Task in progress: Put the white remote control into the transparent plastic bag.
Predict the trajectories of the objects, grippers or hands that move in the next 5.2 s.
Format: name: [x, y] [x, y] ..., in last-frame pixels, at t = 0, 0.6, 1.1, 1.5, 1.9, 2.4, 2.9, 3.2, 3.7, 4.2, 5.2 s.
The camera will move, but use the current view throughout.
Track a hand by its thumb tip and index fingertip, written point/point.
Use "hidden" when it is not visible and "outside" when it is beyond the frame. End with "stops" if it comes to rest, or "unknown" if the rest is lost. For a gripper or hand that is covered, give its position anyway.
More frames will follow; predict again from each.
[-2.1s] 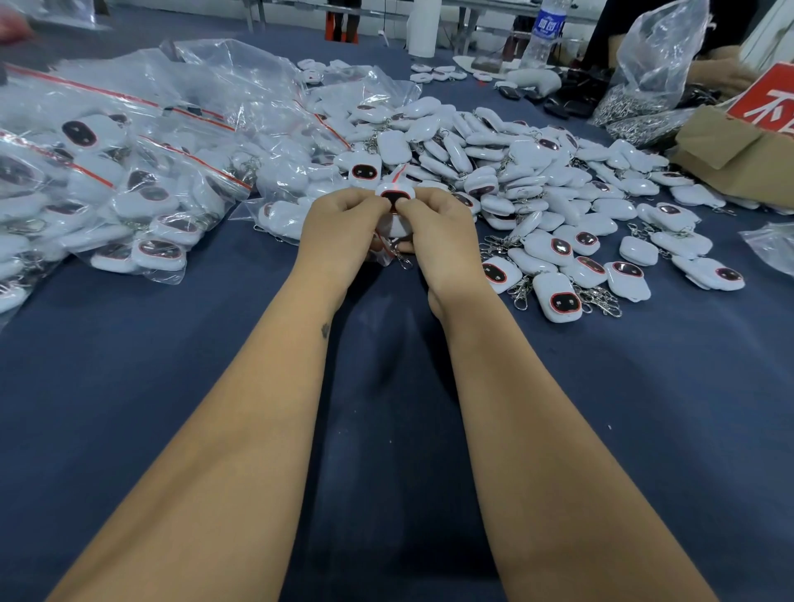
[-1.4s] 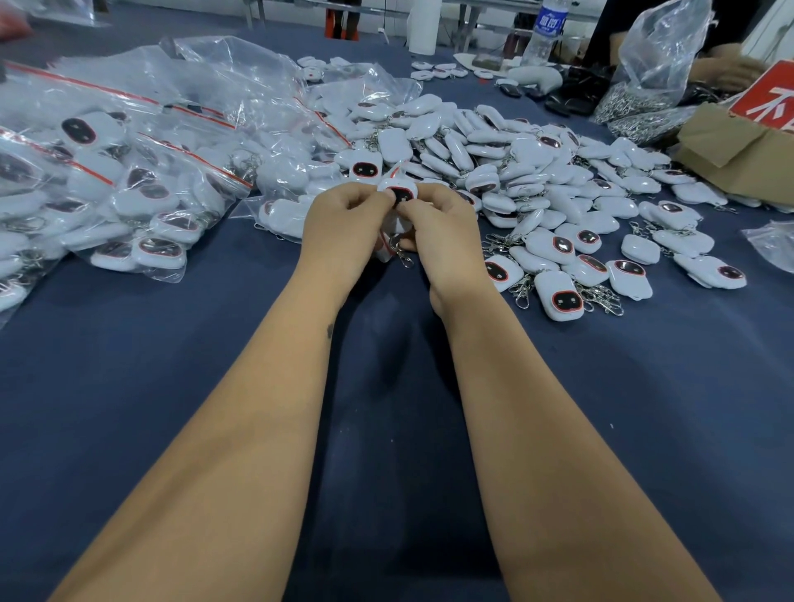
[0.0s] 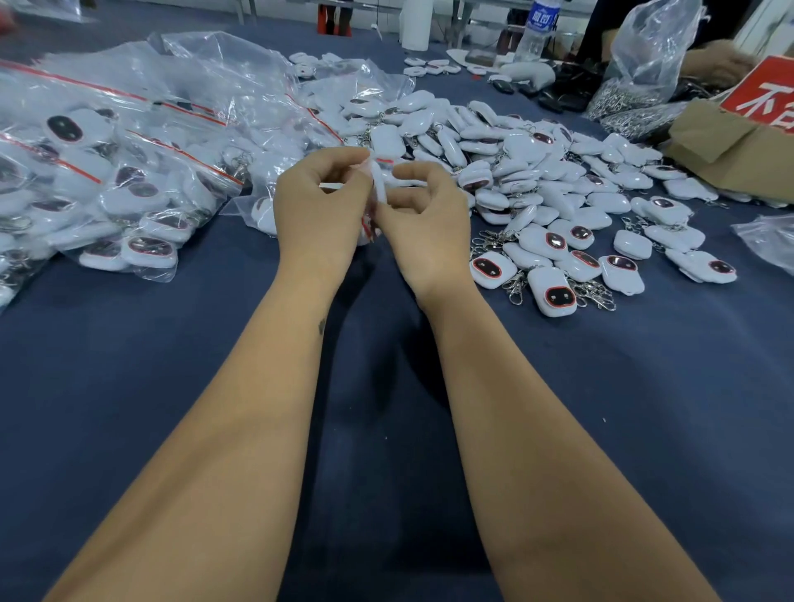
white keychain remote control: hidden hidden hidden [428, 187] [395, 185] [397, 199] [398, 203] [395, 206] [397, 210] [393, 210] [415, 174]
left hand: [361, 171]/[371, 152] [265, 187]/[265, 159] [362, 188]/[383, 184] [347, 217]/[373, 201] [364, 208]/[387, 210] [378, 221]/[388, 223] [388, 212]/[398, 222] [387, 211]/[393, 223] [390, 210]/[399, 220] [387, 200]/[389, 223] [357, 205]/[370, 208]
right hand: [372, 209]/[386, 178] [465, 222]/[450, 177] [435, 234]/[442, 203] [424, 198]/[433, 167] [393, 207]/[384, 176] [394, 226]/[415, 183] [396, 234]/[404, 182] [397, 211]/[386, 194] [402, 221]/[390, 197] [402, 229]/[384, 201] [418, 184]/[426, 180]

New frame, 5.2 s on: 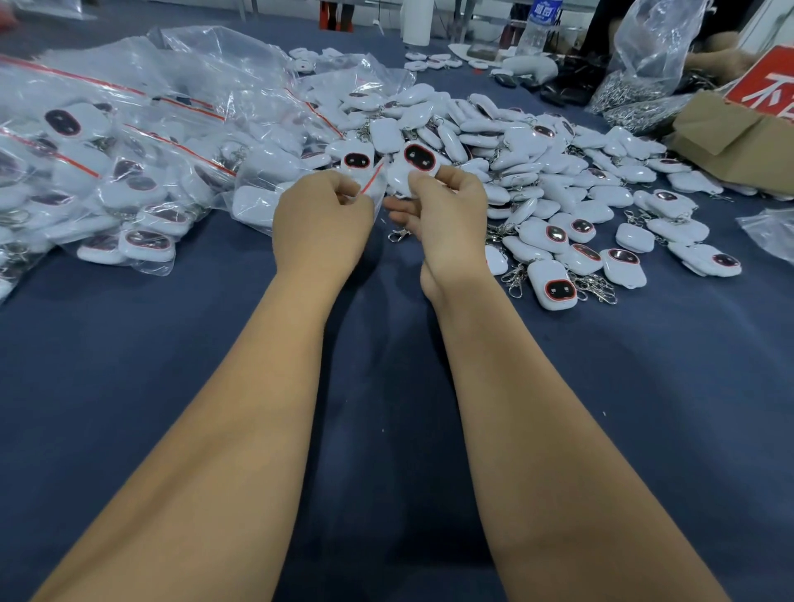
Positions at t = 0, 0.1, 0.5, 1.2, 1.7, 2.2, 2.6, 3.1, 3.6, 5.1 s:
white keychain remote control: [413, 166] [418, 157] [419, 159] [383, 166] hidden hidden hidden hidden hidden hidden
white keychain remote control: [495, 259] [495, 259] [495, 259] [495, 259] [495, 259] [444, 254] [409, 250] [407, 236] [391, 194] [392, 205]
left hand: [355, 198]/[368, 201] [354, 199]/[366, 218] [369, 206]/[388, 196] [355, 177]/[368, 180] [362, 174]/[379, 161] [349, 191]/[363, 197] [295, 184]/[304, 168] [330, 205]/[372, 195] [369, 201]/[393, 207] [383, 197]/[392, 212]
right hand: [416, 177]/[424, 172] [408, 175]/[414, 162] [407, 173]/[417, 162] [381, 172]/[388, 205] [366, 207]/[349, 231] [427, 237]/[445, 208] [429, 226]/[429, 210] [407, 228]/[403, 209] [394, 213]/[393, 198] [395, 199]/[389, 198]

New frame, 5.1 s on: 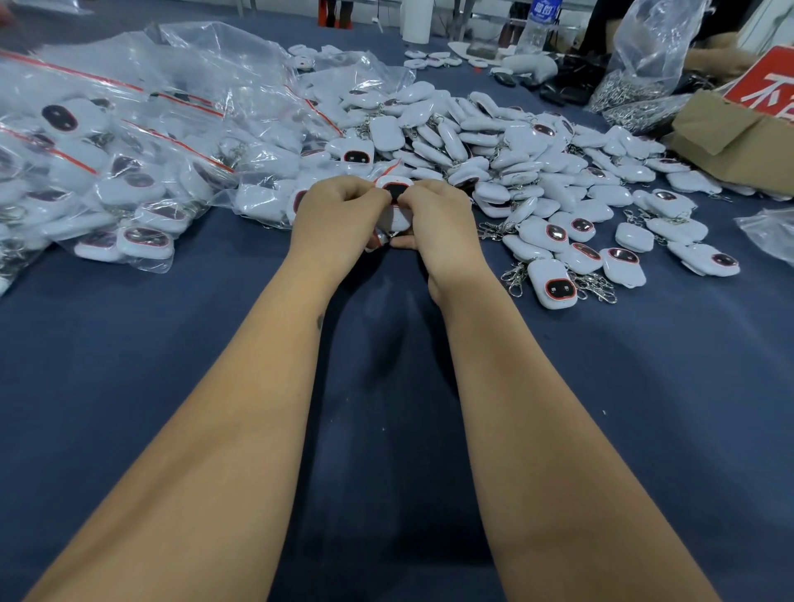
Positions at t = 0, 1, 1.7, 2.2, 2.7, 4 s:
white keychain remote control: [393, 202] [410, 154] hidden hidden hidden hidden
white keychain remote control: hidden hidden hidden hidden [426, 209] [384, 192]
left hand: [384, 195]/[392, 209] [358, 188]/[359, 158] [373, 175]/[389, 156] [381, 200]/[404, 189] [331, 218]/[346, 187] [366, 182]/[384, 181]
right hand: [396, 197]/[389, 196] [404, 170]/[410, 163] [391, 214]/[381, 198] [439, 210]/[439, 166] [425, 226]/[435, 209] [379, 219]/[372, 202]

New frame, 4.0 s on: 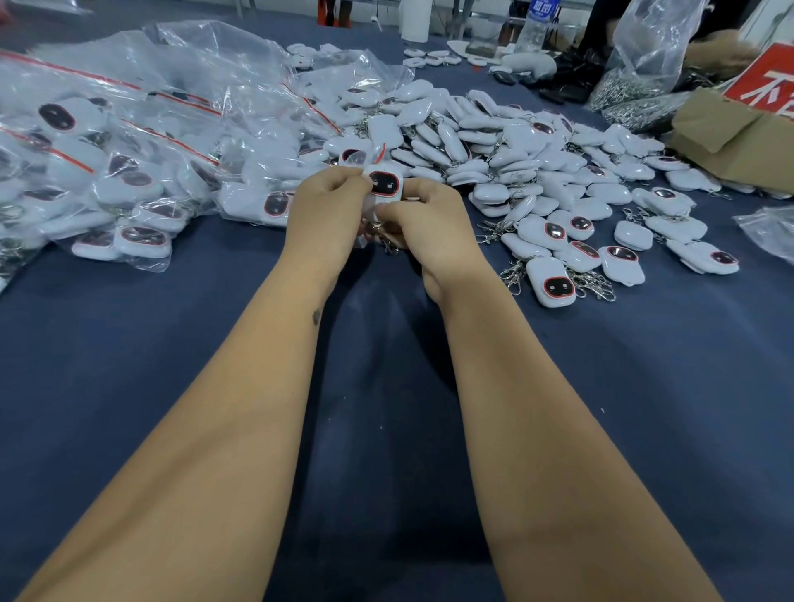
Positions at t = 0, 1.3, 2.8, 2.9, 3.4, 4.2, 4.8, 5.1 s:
clear zip bag with red seal: [280, 202] [271, 199] [276, 196] [277, 196] [276, 195] [268, 200] [265, 210] [265, 210]
white keychain remote control: [382, 190] [386, 199] [402, 178] [415, 168] [378, 170] hidden hidden hidden
white keychain remote control: hidden hidden hidden hidden hidden [458, 205] [427, 173] [395, 186]
left hand: [364, 181]/[382, 179] [372, 188]/[386, 198] [359, 179]/[351, 148] [360, 184]/[345, 149] [347, 167]/[362, 147] [331, 203]/[339, 180] [377, 163]/[388, 156] [391, 176]/[413, 173]
right hand: [377, 217]/[370, 201] [386, 200]/[376, 200] [404, 181]/[407, 177] [413, 167]/[412, 169] [368, 184]/[372, 200] [469, 230]/[469, 203] [457, 150]/[437, 182] [413, 167]/[392, 174]

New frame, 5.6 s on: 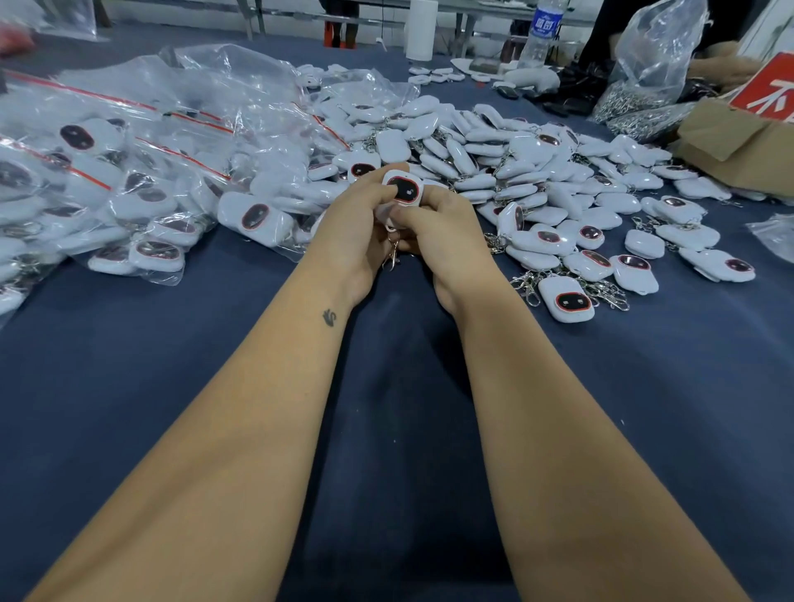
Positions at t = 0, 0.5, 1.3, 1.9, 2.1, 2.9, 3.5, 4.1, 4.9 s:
white keychain remote control: [399, 197] [395, 200] [398, 197] [418, 188] [441, 180] [383, 190] hidden hidden hidden
white keychain remote control: hidden hidden hidden hidden hidden hidden hidden [452, 204] [406, 188]
left hand: [393, 194]/[411, 166] [384, 190]/[407, 174] [395, 195]/[411, 194] [413, 185]/[437, 183] [399, 173]/[415, 147] [361, 168]/[365, 152] [406, 167]/[425, 142] [353, 152]/[370, 144] [394, 171]/[411, 176]
right hand: [385, 214]/[381, 199] [391, 219]/[380, 198] [400, 194]/[391, 198] [426, 191]/[408, 189] [439, 174]/[431, 178] [372, 197]/[369, 204] [460, 234]/[478, 204] [476, 213]/[463, 174] [421, 218]/[401, 177]

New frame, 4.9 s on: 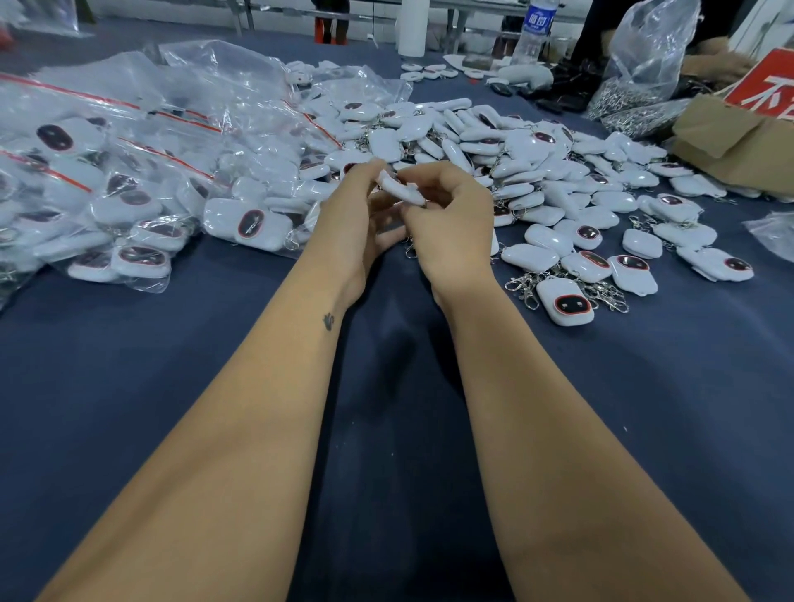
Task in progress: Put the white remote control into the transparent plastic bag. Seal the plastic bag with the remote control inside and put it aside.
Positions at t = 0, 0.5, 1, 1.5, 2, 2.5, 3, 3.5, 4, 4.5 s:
clear zip bag with red seal: [264, 226] [264, 226] [264, 226] [264, 226] [264, 226] [264, 226] [269, 223] [269, 216] [380, 201] [383, 200]
white keychain remote control: [401, 189] [403, 185] [402, 193] [397, 197] [397, 195] [405, 187] [415, 169] [376, 190] hidden hidden
left hand: [387, 172]/[405, 177] [384, 171]/[392, 162] [393, 186]/[411, 186] [389, 194]/[410, 181] [392, 192]/[415, 176] [404, 177]/[422, 181] [350, 179]/[349, 164] [349, 162]/[356, 145] [436, 201]/[414, 149] [367, 176]/[347, 144]
right hand: [416, 219]/[395, 178] [406, 204]/[400, 184] [402, 217]/[386, 203] [403, 191]/[389, 193] [401, 189]/[388, 190] [411, 179]/[397, 191] [408, 186]/[412, 173] [360, 211]/[367, 198] [421, 220]/[406, 203] [393, 186]/[433, 177]

